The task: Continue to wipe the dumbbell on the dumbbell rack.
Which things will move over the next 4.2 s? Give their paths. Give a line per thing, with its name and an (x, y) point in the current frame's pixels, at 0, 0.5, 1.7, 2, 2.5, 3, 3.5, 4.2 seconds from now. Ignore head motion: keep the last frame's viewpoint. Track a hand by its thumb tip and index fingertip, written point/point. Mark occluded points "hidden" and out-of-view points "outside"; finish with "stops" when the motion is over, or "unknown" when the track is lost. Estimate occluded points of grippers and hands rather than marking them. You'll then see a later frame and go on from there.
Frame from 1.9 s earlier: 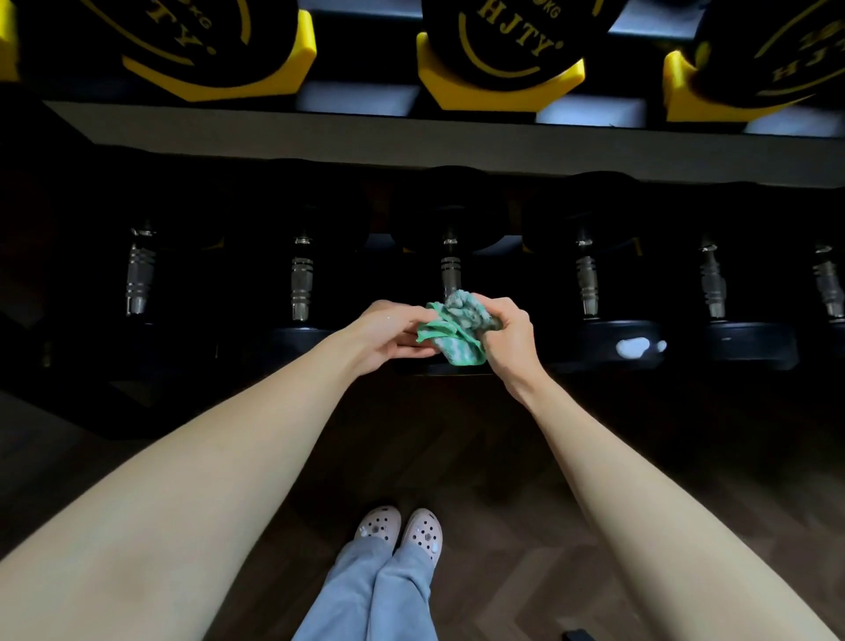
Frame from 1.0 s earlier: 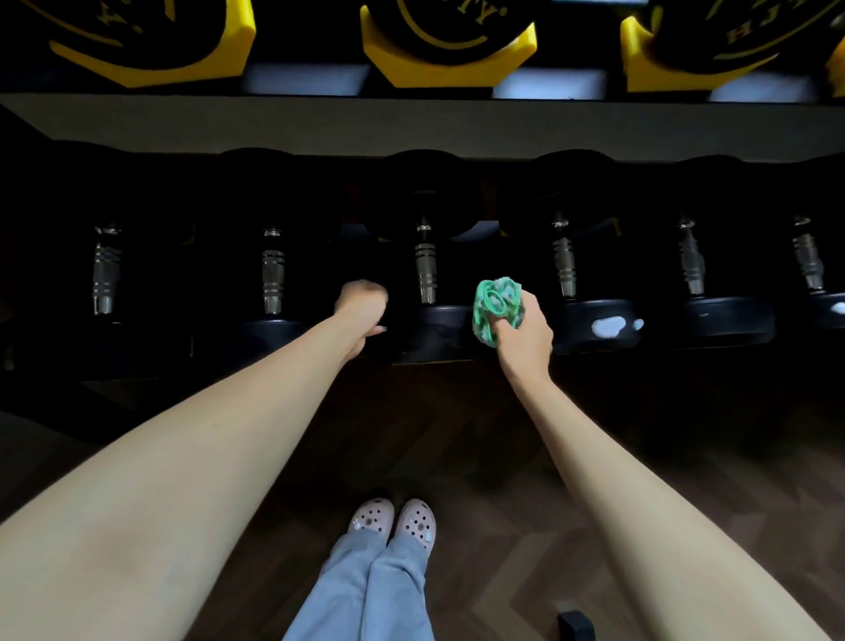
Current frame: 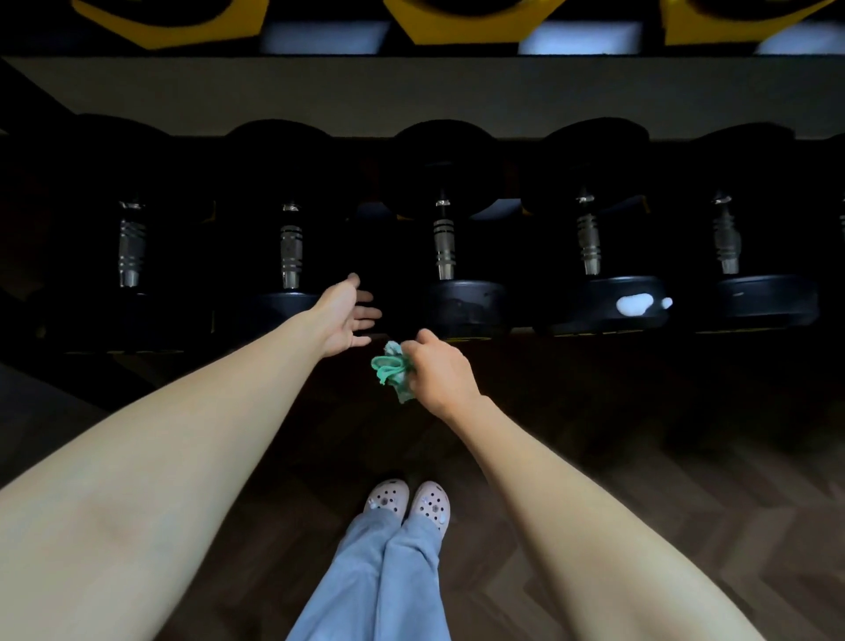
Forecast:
green and white towel: (393, 371) (535, 300) (462, 212) (430, 228) (469, 247) (465, 235) (469, 270) (405, 229)
left hand: (359, 279)/(373, 298) (389, 272)/(384, 272) (396, 256)/(398, 269) (391, 257)/(390, 270) (395, 256)/(392, 262) (393, 254)/(390, 267) (396, 257)/(395, 263) (384, 265)/(388, 272)
right hand: (404, 366)/(401, 345) (542, 316)/(556, 293) (473, 220)/(466, 193) (450, 221)/(430, 205) (483, 242)/(456, 231) (475, 239)/(465, 219) (482, 264)/(461, 256) (432, 226)/(414, 215)

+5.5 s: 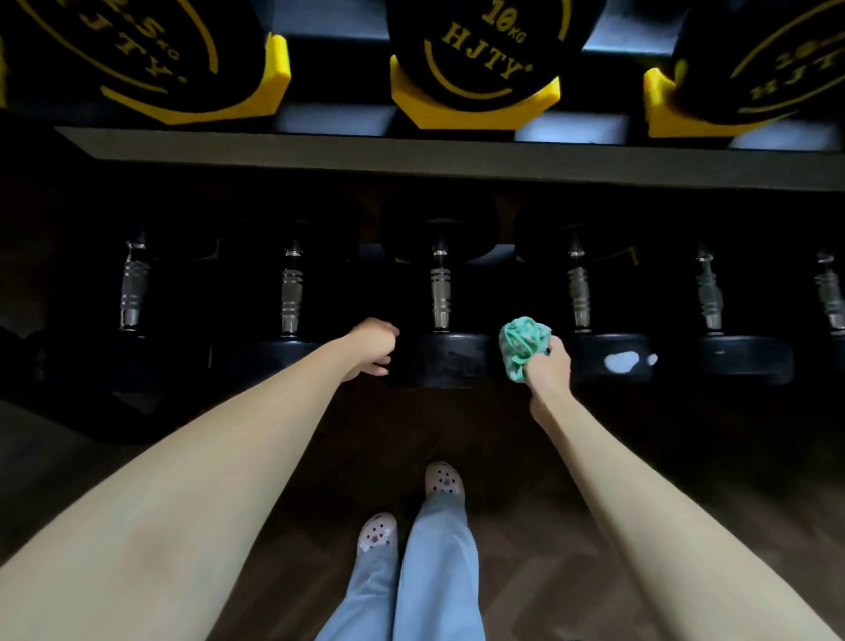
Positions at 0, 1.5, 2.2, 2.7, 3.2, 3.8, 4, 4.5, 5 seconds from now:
green and white towel: (523, 346) (689, 376) (750, 374) (723, 374) (679, 353) (667, 353) (641, 351) (587, 408) (663, 340)
left hand: (385, 337)/(394, 330) (643, 355)/(652, 352) (757, 351)/(732, 337) (593, 323)/(581, 306) (559, 328)/(537, 332) (556, 351)/(539, 334) (551, 361)/(537, 345) (518, 347)/(507, 338) (600, 345)/(613, 323)
right hand: (536, 363)/(528, 335) (691, 406)/(685, 365) (776, 400)/(726, 347) (728, 381)/(730, 356) (690, 360)/(692, 341) (683, 360)/(668, 334) (659, 359)/(643, 340) (601, 412)/(581, 402) (671, 352)/(644, 326)

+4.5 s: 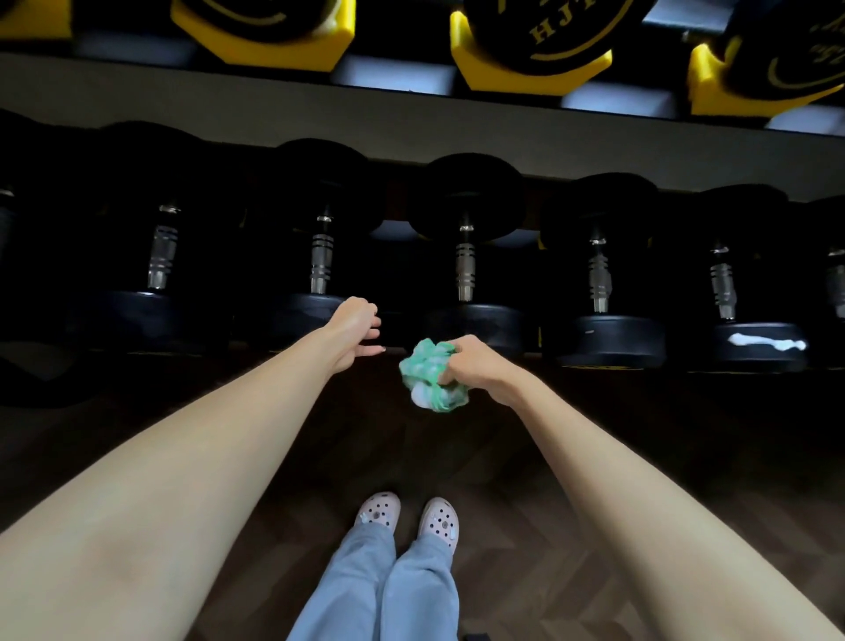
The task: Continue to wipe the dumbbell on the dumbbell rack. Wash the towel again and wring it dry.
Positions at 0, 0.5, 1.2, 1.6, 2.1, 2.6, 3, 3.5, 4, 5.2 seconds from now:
green and white towel: (432, 374) (487, 300) (540, 341) (516, 337) (479, 402) (467, 367) (422, 354) (479, 370) (833, 379) hidden
left hand: (369, 310)/(371, 304) (431, 305)/(452, 286) (404, 322)/(415, 306) (403, 337)/(414, 306) (386, 331)/(402, 311) (374, 325)/(387, 320) (372, 319)/(382, 316) (385, 302)/(392, 302) (723, 353)/(758, 315) unknown
right hand: (443, 378)/(429, 368) (489, 311)/(474, 286) (543, 352)/(543, 330) (522, 355)/(518, 327) (485, 414)/(472, 385) (473, 374)/(463, 369) (434, 363)/(428, 363) (481, 376)/(464, 352) (840, 392)/(841, 349) unknown

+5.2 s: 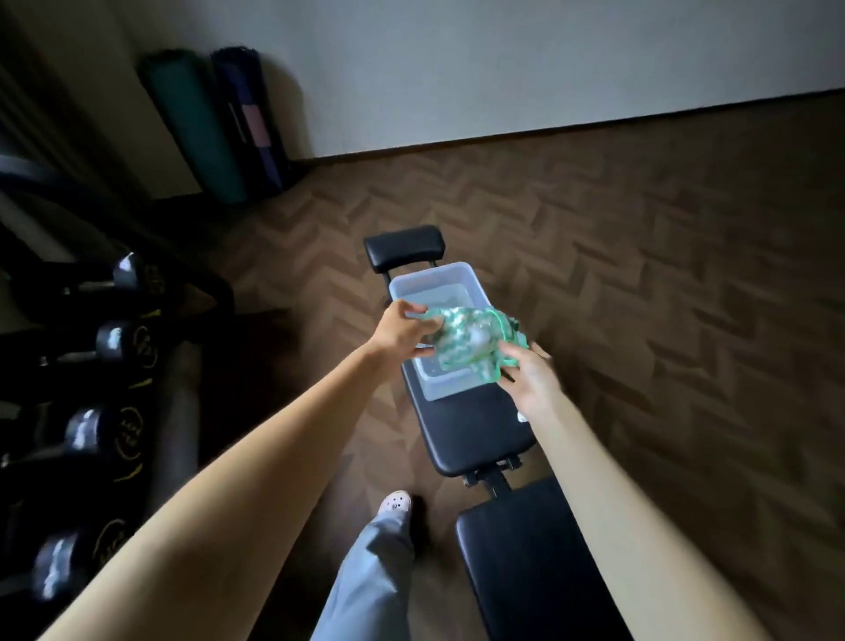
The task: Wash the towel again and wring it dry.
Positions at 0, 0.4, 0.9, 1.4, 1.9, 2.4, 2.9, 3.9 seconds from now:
green and white towel: (473, 341) (462, 307) (456, 342) (452, 357) (447, 368) (445, 357) (442, 373) (458, 296)
left hand: (441, 322)/(425, 313) (450, 292)/(437, 283) (443, 343)/(443, 332) (433, 332)/(436, 335) (433, 339)/(432, 334) (450, 343)/(447, 347) (442, 357)/(445, 359) (448, 273)/(441, 266)
right hand: (492, 348)/(500, 336) (477, 315)/(479, 314) (471, 346)/(472, 340) (485, 347)/(479, 350) (475, 357)/(472, 357) (462, 346)/(460, 342) (463, 361)/(457, 360) (475, 288)/(473, 292)

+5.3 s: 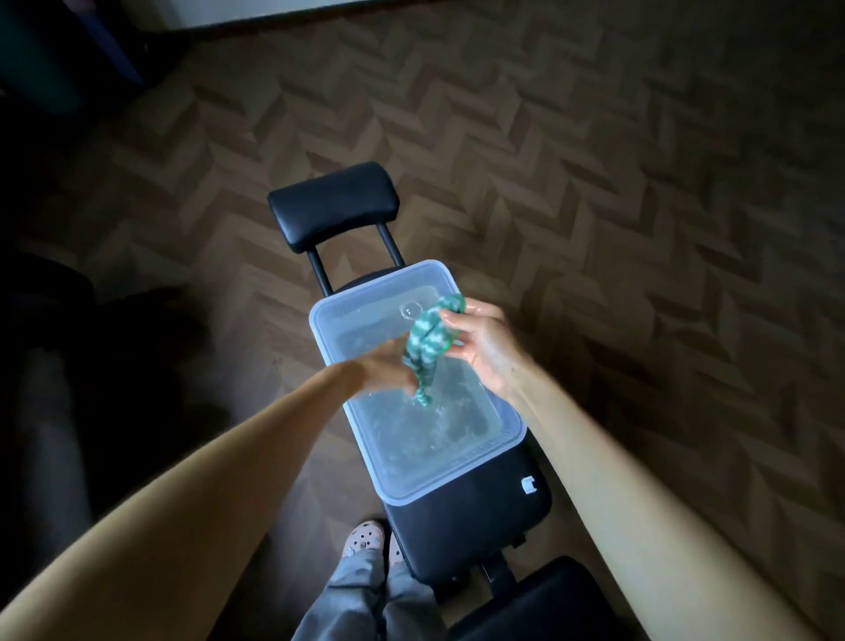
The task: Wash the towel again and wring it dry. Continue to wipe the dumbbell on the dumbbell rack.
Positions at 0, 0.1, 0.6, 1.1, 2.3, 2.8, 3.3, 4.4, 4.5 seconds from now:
green and white towel: (430, 342) (434, 337) (434, 369) (424, 369) (432, 359) (208, 355) hidden hidden hidden
left hand: (414, 390)/(433, 353) (429, 391)/(434, 366) (405, 361)/(419, 352) (416, 337)/(420, 351) (408, 322)/(416, 336) (181, 301)/(149, 341) unknown
right hand: (435, 318)/(432, 314) (443, 311)/(440, 306) (452, 382)/(446, 362) (429, 335)/(406, 350) (437, 336)/(422, 344) (241, 320)/(253, 294) unknown

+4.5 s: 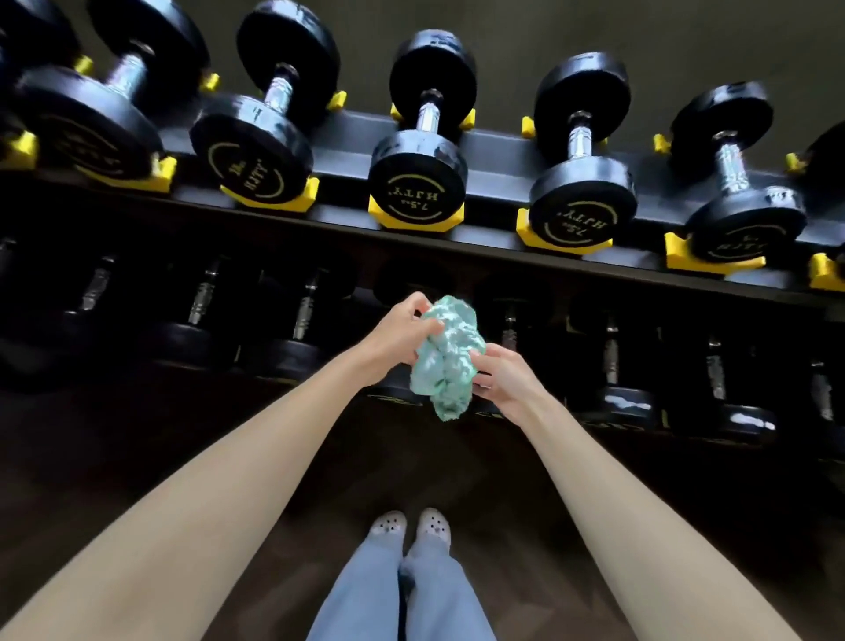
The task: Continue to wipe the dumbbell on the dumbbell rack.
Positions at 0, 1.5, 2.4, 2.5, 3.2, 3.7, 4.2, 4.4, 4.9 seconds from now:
green and white towel: (448, 357) (418, 382) (390, 377) (396, 375) (417, 382) (407, 306) (407, 320) (410, 320) (410, 335)
left hand: (441, 322)/(436, 324) (338, 367)/(341, 350) (330, 359)/(331, 346) (343, 357)/(345, 343) (407, 370)/(401, 366) (376, 282)/(374, 275) (373, 307)/(361, 300) (389, 302)/(388, 306) (408, 321)/(402, 326)
right hand: (468, 353)/(458, 351) (425, 365)/(412, 371) (374, 390)/(381, 361) (391, 393)/(395, 356) (416, 353)/(416, 359) (439, 309)/(450, 299) (435, 320)/(460, 327) (427, 315)/(426, 311) (413, 322)/(409, 325)

